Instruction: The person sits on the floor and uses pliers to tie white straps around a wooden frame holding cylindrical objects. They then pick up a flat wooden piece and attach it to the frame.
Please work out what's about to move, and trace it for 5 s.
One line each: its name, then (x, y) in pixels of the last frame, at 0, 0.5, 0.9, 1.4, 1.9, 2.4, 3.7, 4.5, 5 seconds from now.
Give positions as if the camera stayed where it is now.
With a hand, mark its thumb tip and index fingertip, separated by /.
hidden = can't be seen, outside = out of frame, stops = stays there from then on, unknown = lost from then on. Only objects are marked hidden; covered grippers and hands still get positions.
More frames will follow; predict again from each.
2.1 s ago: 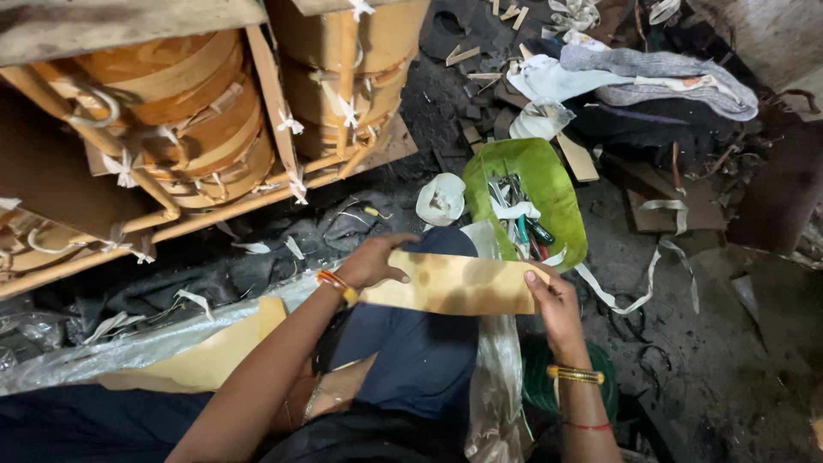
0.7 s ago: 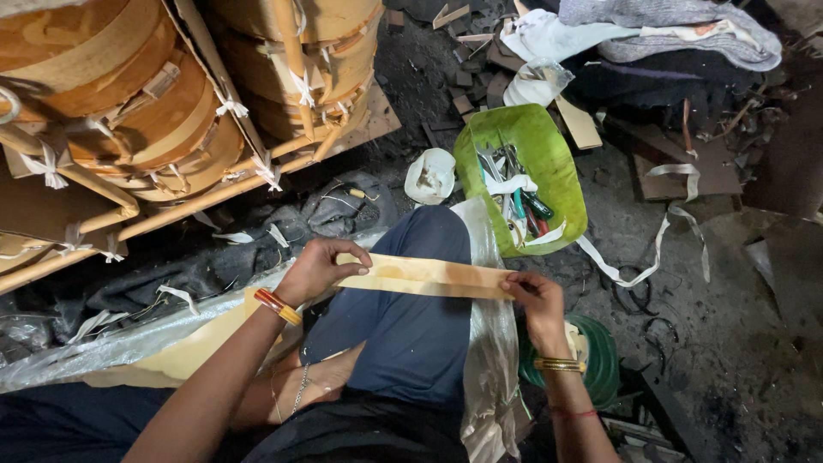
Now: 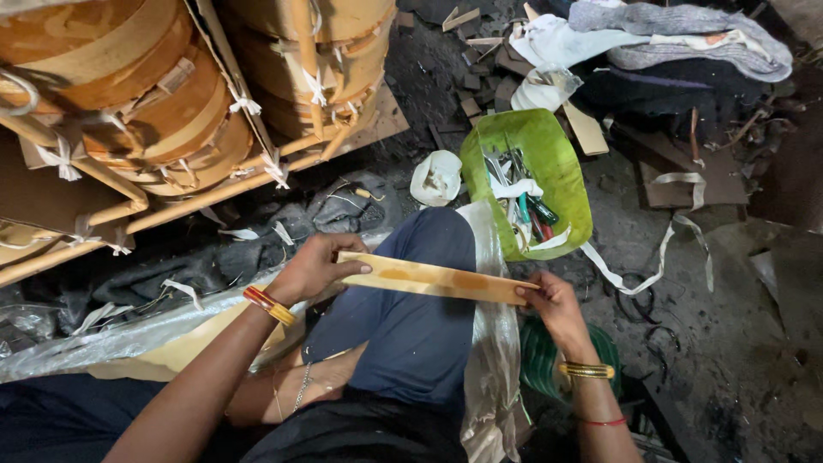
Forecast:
tan paper strip: (435, 280) (437, 276) (433, 281) (437, 281) (484, 282) (366, 273) (272, 251) outside outside
left hand: (367, 271)/(365, 263) (357, 272)/(372, 260) (359, 292)/(379, 277) (385, 283)/(394, 277) (289, 260)/(291, 249) (448, 275)/(460, 233) (271, 261)/(283, 259) outside outside
right hand: (519, 291)/(523, 292) (532, 298)/(524, 286) (521, 283)/(517, 278) (492, 269)/(491, 266) (544, 260)/(540, 256) (480, 261)/(474, 255) (320, 233)/(315, 186) outside outside

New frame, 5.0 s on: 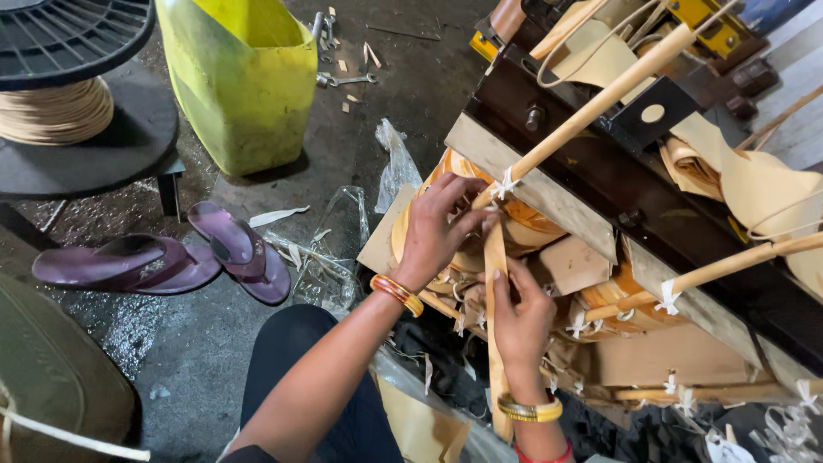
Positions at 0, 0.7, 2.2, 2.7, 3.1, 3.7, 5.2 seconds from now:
tan paper strip: (496, 322) (492, 237) (490, 243) (450, 238) (398, 227) (375, 130) (425, 171)
left hand: (494, 215)/(483, 184) (463, 205)/(458, 199) (451, 213)/(444, 189) (454, 222)/(451, 206) (435, 220)/(438, 211) (458, 207)/(444, 208) (451, 209)/(461, 189)
right hand: (495, 273)/(497, 256) (480, 245)/(498, 221) (501, 266)/(509, 253) (435, 260)/(451, 267) (400, 188)/(414, 218) (469, 226)/(477, 218) (455, 237)/(488, 216)

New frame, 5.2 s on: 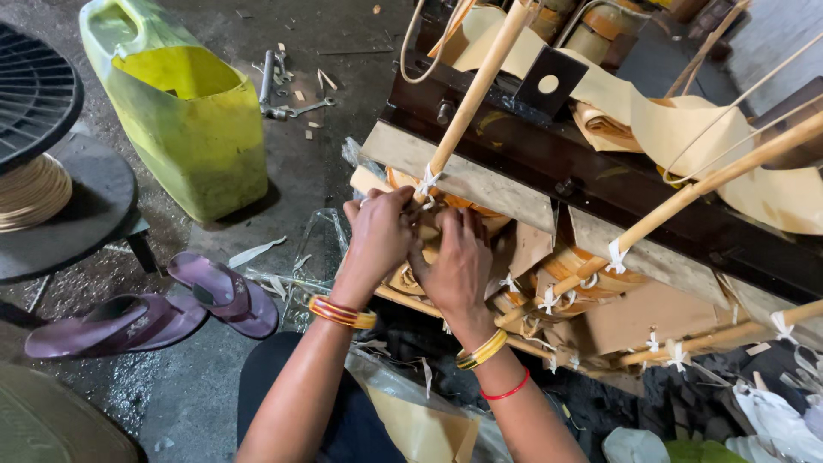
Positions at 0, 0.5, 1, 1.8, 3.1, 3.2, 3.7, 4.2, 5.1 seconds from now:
tan paper strip: (370, 184) (424, 232) (425, 247) (292, 179) hidden hidden (343, 67) (346, 114) (430, 209)
left hand: (405, 215)/(411, 194) (405, 211)/(412, 197) (407, 211)/(406, 195) (393, 208)/(400, 210) (405, 208)/(411, 205) (386, 197)/(390, 199) (384, 174)/(383, 172) (394, 185)/(398, 171) (411, 207)/(411, 183)
right hand: (414, 242)/(440, 215) (420, 257)/(440, 239) (418, 282)/(437, 284) (414, 216)/(418, 197) (602, 444)/outside (594, 443)/(607, 460) (533, 345)/(551, 327) (407, 240)/(419, 215) (428, 228)/(445, 195)

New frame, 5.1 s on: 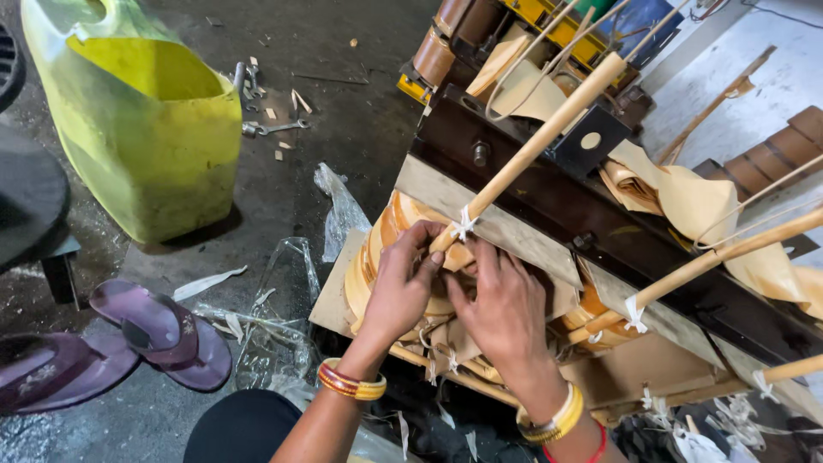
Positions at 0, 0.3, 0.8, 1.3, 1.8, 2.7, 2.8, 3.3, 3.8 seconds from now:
tan paper strip: (457, 256) (457, 259) (457, 273) (476, 286) (398, 249) (400, 200) (399, 196) (433, 245) (456, 271)
left hand: (437, 253)/(436, 229) (434, 256)/(437, 230) (431, 261)/(439, 233) (432, 254)/(431, 232) (410, 261)/(426, 243) (420, 218)/(420, 220) (422, 219)/(425, 226) (418, 233)/(421, 225) (431, 237)/(437, 235)
right hand: (452, 275)/(472, 243) (454, 282)/(477, 263) (456, 307)/(474, 285) (503, 324)/(506, 324) (358, 290)/(379, 300) (440, 278)/(452, 238) (441, 279)/(451, 239) (433, 266)/(458, 233) (451, 281)/(470, 272)

